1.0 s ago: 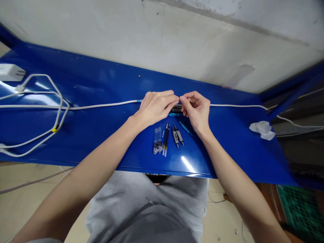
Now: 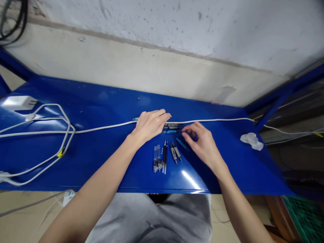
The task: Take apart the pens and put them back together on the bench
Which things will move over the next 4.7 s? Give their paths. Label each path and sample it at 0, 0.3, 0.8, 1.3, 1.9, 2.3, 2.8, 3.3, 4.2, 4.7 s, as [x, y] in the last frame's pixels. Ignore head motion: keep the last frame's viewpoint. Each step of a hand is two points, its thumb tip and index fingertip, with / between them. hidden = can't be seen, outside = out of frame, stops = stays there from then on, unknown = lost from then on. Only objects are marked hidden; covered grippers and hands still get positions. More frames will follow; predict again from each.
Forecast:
clear pen barrel with blue clicker: [151, 119] [154, 119] [152, 113] [154, 115] [157, 121] [159, 116] [168, 114] [169, 114] [167, 112] [168, 115]
blue pen grip section: [182, 143] [186, 136] [177, 114] [177, 114] [174, 122] [178, 119] [182, 114] stops
left hand: [168, 117]/[170, 117] [170, 119]/[171, 119] [168, 115]/[170, 114] [170, 116]/[170, 115] [167, 123]/[179, 106] [173, 126]/[188, 107] [168, 112]/[165, 113] [170, 114]/[170, 113] [169, 112]/[169, 109] [170, 114]/[166, 116]
right hand: [182, 134]/[181, 132] [185, 137]/[185, 135] [180, 113]/[178, 114] [180, 113]/[177, 115] [172, 122]/[168, 122] [178, 114]/[178, 126] [187, 109]/[184, 121] [186, 110]/[183, 115] [187, 109]/[185, 117] [186, 110]/[189, 121]

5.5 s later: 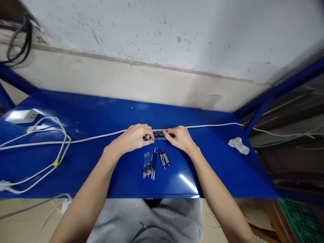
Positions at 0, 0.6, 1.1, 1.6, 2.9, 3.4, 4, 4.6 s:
clear pen barrel with blue clicker: [150, 138] [150, 143] [147, 146] [147, 146] [147, 146] hidden hidden hidden
clear pen barrel with grey clicker: [145, 165] [145, 165] [146, 165] [144, 150] hidden hidden hidden hidden
left hand: [153, 140]/[151, 142] [151, 143]/[150, 144] [146, 158]/[144, 155] [145, 145]/[150, 140] [152, 122]/[156, 116] [155, 124]/[158, 119] stops
right hand: [164, 132]/[170, 140] [164, 128]/[174, 139] [164, 131]/[172, 142] [164, 131]/[172, 142] [161, 131]/[171, 142] [155, 153]/[151, 141] [150, 184]/[151, 144] [152, 180]/[148, 144]

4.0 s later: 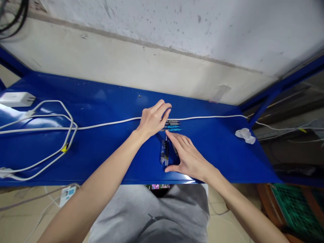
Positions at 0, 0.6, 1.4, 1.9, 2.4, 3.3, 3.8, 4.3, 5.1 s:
black ink refill: [168, 151] [167, 149] [182, 98] [185, 99] [185, 101] [182, 103] [182, 101] [171, 107] [169, 112]
left hand: [170, 110]/[172, 107] [169, 110]/[172, 108] [167, 110]/[171, 109] [172, 113]/[174, 110] [173, 113]/[176, 115] [170, 113]/[170, 117] [168, 113]/[169, 115] [165, 109]/[167, 110] [170, 113]/[168, 114]
right hand: [164, 171]/[167, 130] [165, 167]/[163, 131] [172, 114]/[192, 85] [174, 113]/[195, 90] [175, 113]/[184, 96] [173, 112]/[177, 101] [173, 111]/[175, 102] [182, 110]/[180, 104] [174, 109]/[176, 119]

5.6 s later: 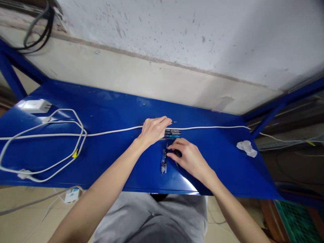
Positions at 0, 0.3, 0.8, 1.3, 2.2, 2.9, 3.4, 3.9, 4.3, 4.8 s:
grey pen grip section: [178, 156] [178, 156] [178, 156] [178, 156] [178, 156] [178, 156] [178, 156] [179, 157] [181, 121] [179, 120]
left hand: [167, 122]/[170, 124] [168, 124]/[170, 126] [168, 124]/[171, 126] [168, 124]/[170, 126] [170, 126]/[171, 129] [175, 132]/[173, 133] [173, 129]/[173, 129] [172, 128]/[172, 130] [169, 125]/[169, 125] [170, 123]/[169, 123]
right hand: [167, 152]/[167, 148] [165, 159]/[165, 152] [164, 155]/[164, 153] [177, 129]/[179, 126] [174, 126]/[174, 127] [174, 129]/[182, 139] [186, 134]/[184, 141] [179, 159]/[179, 157] [184, 127]/[183, 126] [187, 118]/[182, 119]

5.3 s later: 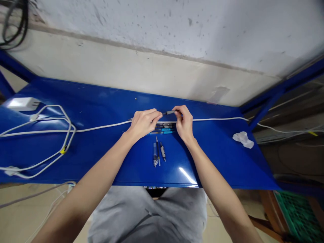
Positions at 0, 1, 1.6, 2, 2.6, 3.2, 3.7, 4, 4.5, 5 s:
clear pen barrel with grey clicker: [147, 118] [147, 119] [146, 119] [146, 117] [148, 118] [146, 115] [154, 108] [157, 111] [158, 109] [159, 112]
grey pen grip section: [170, 112] [170, 113] [169, 113] [169, 111] [162, 117] [166, 114] [168, 112] [169, 113] [173, 111] [173, 114]
left hand: [160, 116]/[161, 118] [161, 116]/[161, 118] [160, 116]/[161, 117] [160, 115]/[161, 116] [161, 117]/[164, 109] [160, 123]/[172, 108] [154, 109]/[155, 97] [158, 112]/[161, 111] [156, 110]/[157, 106] [158, 112]/[159, 111]
right hand: [177, 110]/[172, 112] [176, 110]/[173, 111] [176, 110]/[172, 110] [174, 110]/[171, 110] [167, 117]/[164, 116] [164, 118]/[164, 126] [173, 111]/[171, 117] [176, 110]/[174, 122] [177, 109]/[176, 113] [180, 107]/[178, 122]

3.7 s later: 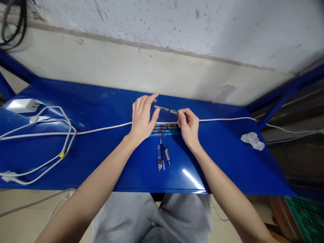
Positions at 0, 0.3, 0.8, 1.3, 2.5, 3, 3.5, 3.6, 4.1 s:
clear pen barrel with grey clicker: [159, 108] [162, 112] [162, 109] [163, 113] stops
left hand: [159, 110]/[160, 97] [162, 112]/[166, 111] [160, 110]/[161, 106] [163, 112]/[164, 112] [163, 112]/[164, 112] [163, 112]/[164, 113] [162, 112]/[163, 115] stops
right hand: [179, 111]/[176, 117] [182, 110]/[180, 123] [183, 110]/[181, 113] [187, 107]/[184, 123] [184, 109]/[183, 124] [185, 110]/[183, 121] [186, 110]/[184, 117] [186, 109]/[185, 118] [187, 109]/[186, 122]

